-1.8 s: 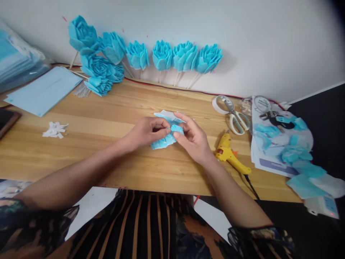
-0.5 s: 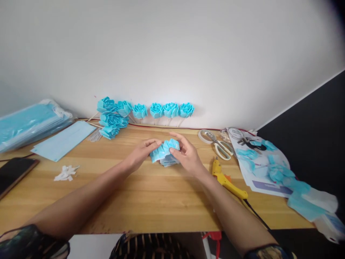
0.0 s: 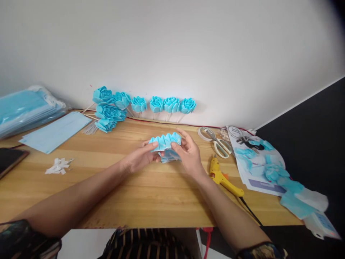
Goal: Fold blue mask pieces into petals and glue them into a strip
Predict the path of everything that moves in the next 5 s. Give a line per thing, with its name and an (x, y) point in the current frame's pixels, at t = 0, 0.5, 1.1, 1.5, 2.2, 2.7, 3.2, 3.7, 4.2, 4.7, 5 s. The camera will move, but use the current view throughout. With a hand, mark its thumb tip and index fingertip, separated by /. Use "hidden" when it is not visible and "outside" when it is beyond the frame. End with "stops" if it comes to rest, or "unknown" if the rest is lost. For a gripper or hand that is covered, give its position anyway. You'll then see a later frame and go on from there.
left hand: (159, 142)/(164, 145) (165, 148)/(159, 151) (169, 153)/(161, 156) (165, 150)/(158, 156) (168, 156)/(166, 153) (168, 155)/(168, 150) (169, 155)/(166, 153) (165, 148)/(159, 153) stops
right hand: (171, 143)/(175, 129) (168, 147)/(169, 131) (168, 147)/(170, 131) (173, 143)/(168, 134) (169, 146)/(168, 137) (166, 151)/(167, 135) (169, 146)/(170, 135) (169, 146)/(169, 132) (171, 144)/(170, 133) (167, 149)/(168, 136) (170, 145)/(169, 132)

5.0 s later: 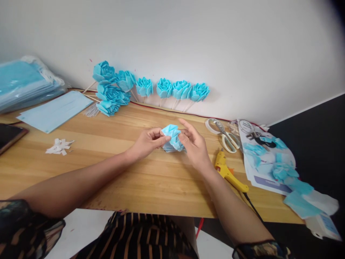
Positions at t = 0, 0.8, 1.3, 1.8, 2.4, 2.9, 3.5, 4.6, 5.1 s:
blue folded petal strip: (173, 136) (178, 137) (175, 140) (176, 147) (171, 144) (174, 142) (171, 141) (171, 137) (169, 135)
left hand: (174, 139)/(164, 143) (162, 124)/(158, 137) (174, 140)/(166, 144) (174, 146)/(165, 149) (171, 136)/(164, 140) (169, 129)/(164, 142) (169, 130)/(163, 144) (166, 127)/(164, 140) (169, 133)/(162, 138)
right hand: (177, 134)/(176, 120) (179, 134)/(180, 120) (176, 136)/(175, 124) (175, 137)/(174, 122) (182, 131)/(183, 117) (175, 135)/(175, 140) (173, 137)/(172, 142) (174, 136)/(173, 143) (176, 135)/(176, 146)

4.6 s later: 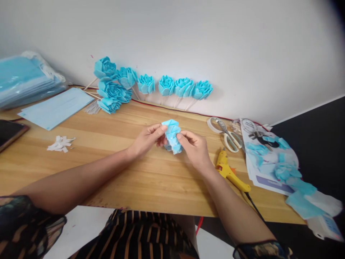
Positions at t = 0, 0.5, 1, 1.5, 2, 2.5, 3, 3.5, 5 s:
blue folded petal strip: (172, 135) (171, 133) (169, 131) (172, 129) (171, 127) (168, 124) (168, 125) (165, 123) (166, 124)
left hand: (168, 125)/(166, 138) (171, 131)/(163, 136) (173, 135)/(167, 137) (171, 130)/(168, 141) (176, 137)/(168, 143) (172, 131)/(164, 138) (175, 136)/(167, 138) (173, 131)/(163, 138) (174, 135)/(165, 136)
right hand: (176, 135)/(175, 141) (179, 133)/(177, 144) (178, 133)/(177, 144) (177, 134)/(179, 144) (174, 137)/(175, 141) (182, 130)/(175, 141) (172, 139)/(175, 144) (177, 134)/(175, 140) (178, 134)/(174, 141)

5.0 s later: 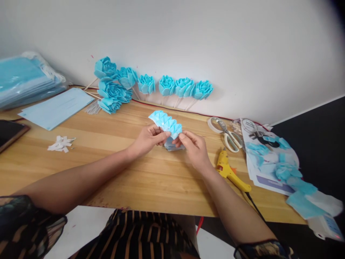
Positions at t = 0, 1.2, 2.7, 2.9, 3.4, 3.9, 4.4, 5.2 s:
blue folded petal strip: (166, 124) (173, 135) (142, 117) stops
white and blue mask piece: hidden (173, 146) (171, 136) (175, 131) (171, 128) (172, 132) (174, 137) (169, 129)
left hand: (174, 134)/(165, 136) (164, 117)/(166, 113) (144, 111)/(149, 108) (174, 141)/(176, 145) (163, 113)/(179, 134) (175, 135)/(176, 132) (176, 139)/(175, 139) (173, 131)/(173, 132)
right hand: (179, 134)/(175, 141) (181, 131)/(177, 137) (172, 140)/(170, 130) (178, 133)/(176, 134) (182, 134)/(178, 134) (189, 127)/(186, 117) (182, 132)/(180, 126) (178, 135)/(177, 135)

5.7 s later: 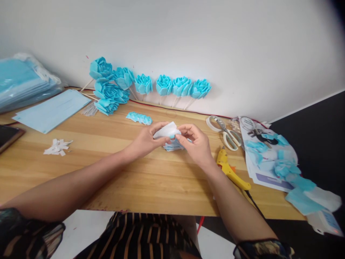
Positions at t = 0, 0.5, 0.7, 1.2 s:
white and blue mask piece: (167, 132) (171, 131) (175, 126) (172, 132)
left hand: (172, 139)/(173, 126) (171, 131)/(168, 112) (174, 132)/(171, 130) (171, 131)/(166, 141)
right hand: (176, 136)/(176, 130) (173, 142)/(171, 123) (174, 139)/(174, 122) (180, 133)/(176, 122)

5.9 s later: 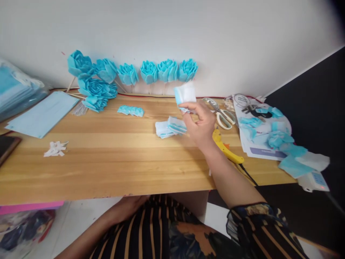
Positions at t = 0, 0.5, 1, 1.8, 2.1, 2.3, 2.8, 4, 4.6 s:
white and blue mask piece: (185, 95) (181, 97) (182, 96) (182, 97) (181, 99) (181, 99) (181, 100) (177, 105) (165, 116)
left hand: (149, 200)/(153, 194) (157, 194)/(161, 163) (191, 178)/(189, 146) (190, 175)/(186, 145) (188, 177)/(187, 147) (176, 194)/(182, 165) (185, 172)/(185, 146) (190, 238)/(189, 232) (158, 117)/(169, 124)
right hand: (183, 112)/(175, 110) (183, 111)/(177, 109) (186, 109)/(178, 108) (185, 109)/(178, 107) (184, 111)/(176, 108) (184, 110)/(176, 108) (183, 110)/(177, 108) (178, 113)/(173, 111) (170, 126)/(166, 124)

